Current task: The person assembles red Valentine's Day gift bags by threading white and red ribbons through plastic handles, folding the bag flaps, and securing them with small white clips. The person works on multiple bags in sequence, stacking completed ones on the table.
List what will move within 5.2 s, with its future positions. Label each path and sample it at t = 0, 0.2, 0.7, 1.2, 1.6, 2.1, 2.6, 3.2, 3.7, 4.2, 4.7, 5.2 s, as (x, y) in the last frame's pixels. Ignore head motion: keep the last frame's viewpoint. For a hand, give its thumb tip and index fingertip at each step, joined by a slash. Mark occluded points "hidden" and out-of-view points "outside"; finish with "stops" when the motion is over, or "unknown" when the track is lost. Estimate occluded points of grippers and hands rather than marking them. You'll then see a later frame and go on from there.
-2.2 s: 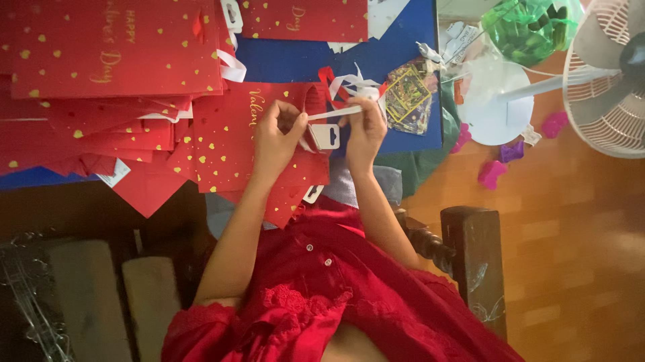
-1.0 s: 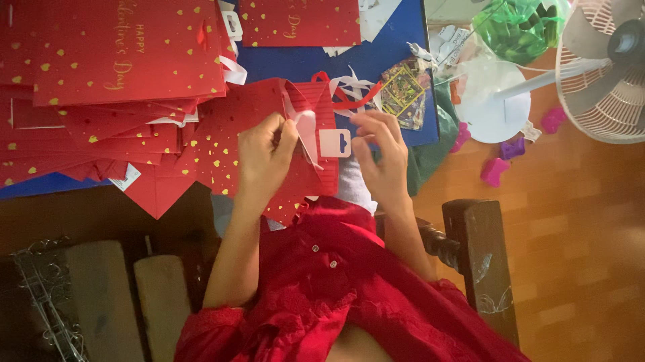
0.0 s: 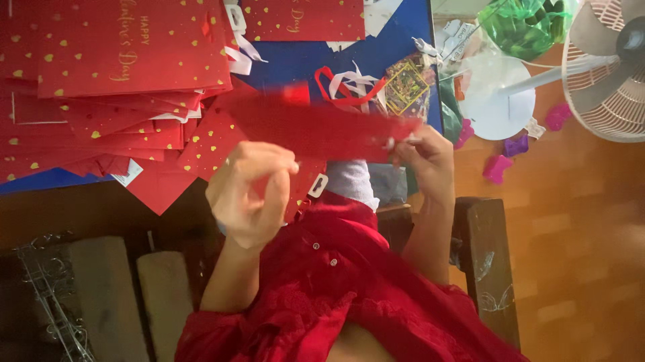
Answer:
red Valentine's gift bag with gold hearts: (322, 129) (316, 162) (265, 154) (255, 145) (241, 131) (229, 131) (220, 132) (222, 135) (226, 144) (219, 159) (223, 160) (219, 157)
red ribbon: (345, 97) (345, 97) (345, 97) (330, 94) (329, 76) (271, 77) (261, 84) (265, 95) (277, 107) (214, 160) (214, 157) (209, 142)
white ribbon: hidden hidden hidden (310, 156) (299, 141) (292, 137) hidden hidden hidden hidden hidden hidden
left hand: (282, 159)/(283, 159) (299, 167)/(294, 165) (332, 161)/(313, 109) (289, 146)/(291, 115) (283, 130)/(279, 104) (275, 135)/(273, 131) (261, 146)/(265, 134) (263, 157)/(267, 149) (250, 134)/(255, 133) (249, 154)/(253, 153) (256, 156)/(259, 158) (232, 143)/(241, 149)
right hand: (399, 142)/(401, 139) (371, 161)/(365, 160) (362, 133)/(354, 123) (361, 81)/(377, 72) (380, 63)/(378, 53) (294, 119)/(292, 110) (274, 147)/(274, 139) (276, 154)/(279, 149) (277, 161)/(277, 153) (274, 177)/(275, 169) (278, 176)/(279, 169) (273, 173)/(275, 165)

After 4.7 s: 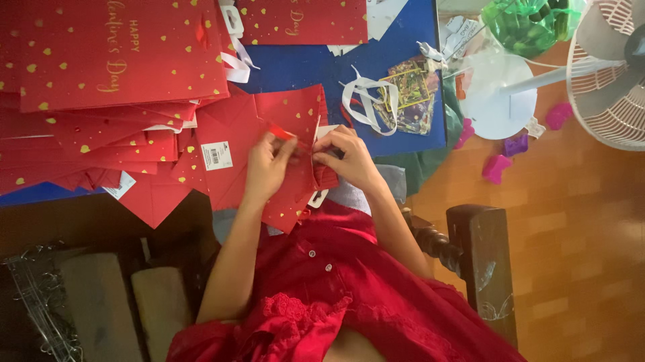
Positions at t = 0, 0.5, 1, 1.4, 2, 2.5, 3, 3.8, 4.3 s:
red Valentine's gift bag with gold hearts: (264, 143) (260, 139) (267, 120) (262, 122) (256, 127) (252, 133) (250, 137) (245, 142) (247, 142)
red ribbon: (280, 133) (275, 119) (295, 130) (286, 118) (288, 132) (284, 141) (283, 146) stops
left hand: (296, 138)/(297, 140) (272, 126)/(279, 132) (310, 135)/(309, 124) (291, 115)/(291, 114) (294, 136)/(290, 130) (298, 147)/(292, 141) (295, 150)/(290, 149) (292, 153)/(285, 150) (291, 153)/(285, 152)
right hand: (315, 157)/(317, 150) (311, 155)/(313, 147) (317, 133)/(319, 127) (314, 135)/(315, 129) (308, 138)/(309, 132) (305, 143)/(308, 138) (304, 147)/(307, 143) (301, 152)/(303, 148) (301, 152)/(303, 148)

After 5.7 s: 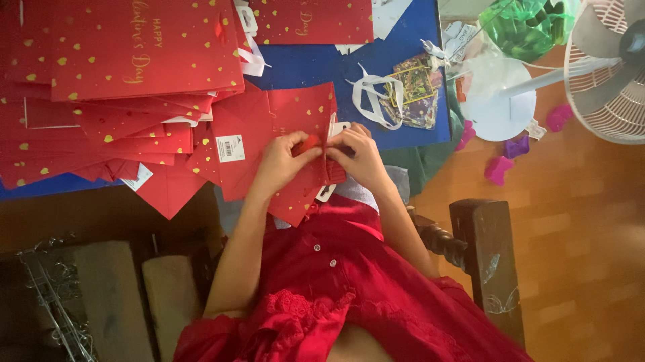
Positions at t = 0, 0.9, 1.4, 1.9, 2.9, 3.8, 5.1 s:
red Valentine's gift bag with gold hearts: (274, 139) (284, 143) (291, 141) (290, 141) (289, 142) (291, 140) (298, 145)
red ribbon: (308, 143) (300, 132) (287, 136) (259, 155) (288, 133) (317, 132) (331, 147)
left hand: (320, 151)/(311, 142) (302, 127)/(305, 132) (278, 131)/(277, 131) (233, 150)/(238, 125) (283, 137)/(286, 129) (324, 133)/(321, 140) (332, 126)/(334, 125)
right hand: (327, 152)/(329, 146) (344, 142)/(340, 144) (346, 147)/(348, 146) (342, 135)/(345, 124) (344, 141)/(344, 127) (344, 140)/(347, 126) (350, 128)/(348, 110)

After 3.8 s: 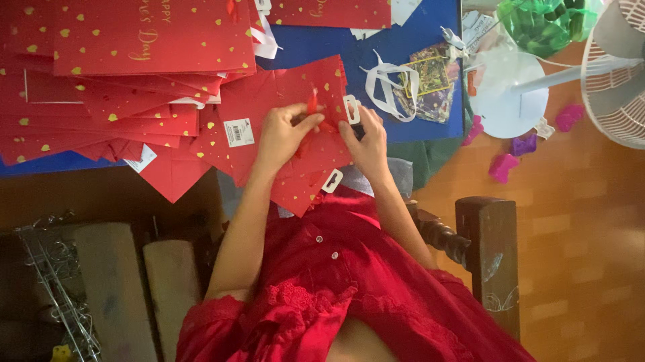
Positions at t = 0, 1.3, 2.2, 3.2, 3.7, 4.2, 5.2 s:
red ribbon: (312, 113) (326, 131) (326, 128) (322, 127) (328, 122) (354, 95) (333, 97)
left hand: (321, 115)/(316, 122) (329, 108)/(331, 108) (325, 106)/(325, 121) (326, 105)/(326, 122) (333, 102)/(329, 118) (327, 99)/(320, 108) (332, 99)/(322, 105)
right hand: (342, 124)/(345, 109) (348, 112)/(347, 91) (345, 113)/(345, 92) (358, 111)/(342, 101) (341, 111)/(337, 100) (367, 95)/(365, 92) (340, 110)/(341, 86)

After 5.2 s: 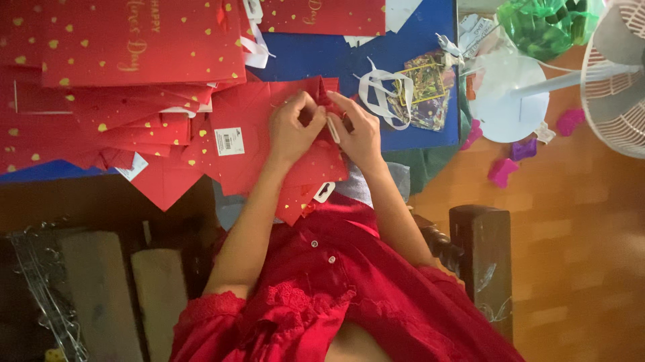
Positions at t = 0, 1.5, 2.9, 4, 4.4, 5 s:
red Valentine's gift bag with gold hearts: (279, 135) (282, 130) (298, 135) (309, 120) (329, 120) (180, 65)
red ribbon: (324, 105) (349, 96) (334, 114) (318, 105) (375, 122) (244, 35)
left hand: (323, 107)/(312, 113) (321, 103)/(312, 106) (326, 114)/(313, 130) (305, 101)/(301, 120) (337, 109)/(334, 121) (320, 127)/(314, 135)
right hand: (332, 117)/(332, 93) (344, 101)/(342, 92) (343, 138)/(330, 130) (353, 156)/(396, 90) (400, 136)/(413, 110) (288, 76)/(291, 42)

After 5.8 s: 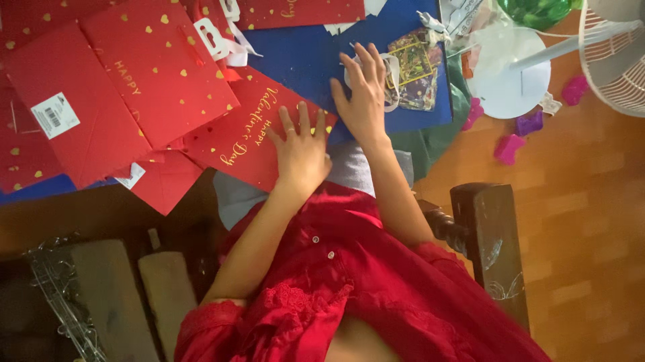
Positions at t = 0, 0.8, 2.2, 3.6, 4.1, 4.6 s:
red Valentine's gift bag with gold hearts: (257, 129) (265, 123) (270, 126) (263, 130) stops
flat red Valentine's gift bag: (300, 12) outside hidden hidden hidden hidden
white ribbon: (381, 78) (381, 78) (381, 78) (367, 76) (322, 140) (314, 150)
left hand: (325, 157)/(320, 109) (338, 118)/(328, 89) (327, 118)/(312, 114) (306, 138)/(298, 138) (302, 150)/(298, 146) (300, 139)/(298, 136)
right hand: (336, 75)/(343, 49) outside (328, 161)/(321, 157) (370, 74)/(364, 52) (308, 141)/(309, 130) (312, 149)/(314, 143)

